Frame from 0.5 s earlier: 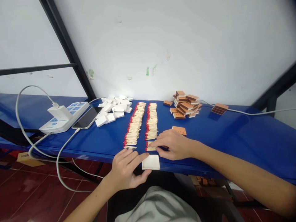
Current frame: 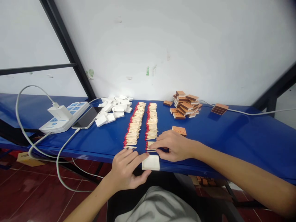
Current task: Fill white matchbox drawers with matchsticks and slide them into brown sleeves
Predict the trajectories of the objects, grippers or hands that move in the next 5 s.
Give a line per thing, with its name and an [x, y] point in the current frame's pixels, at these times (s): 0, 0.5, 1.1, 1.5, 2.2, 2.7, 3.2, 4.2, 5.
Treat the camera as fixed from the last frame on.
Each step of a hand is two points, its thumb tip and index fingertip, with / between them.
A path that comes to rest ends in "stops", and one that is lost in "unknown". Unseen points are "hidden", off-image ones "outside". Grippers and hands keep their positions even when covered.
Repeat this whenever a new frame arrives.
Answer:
white matchbox drawer: [151, 163] [151, 164] [150, 163] [150, 163] [150, 159] [149, 158] [149, 158] [150, 156] [151, 155]
small bunch of red-tipped matchsticks: [151, 147] [151, 146] [152, 145] [152, 145] [152, 144] [151, 155] [149, 158] stops
right hand: [158, 151]/[153, 154] [154, 148]/[150, 145] [153, 146]/[152, 147] [153, 147]/[151, 148] [153, 146]/[153, 148] [154, 157]/[150, 156] [153, 159]/[148, 159] [156, 140]/[156, 143] [156, 156]/[157, 157]

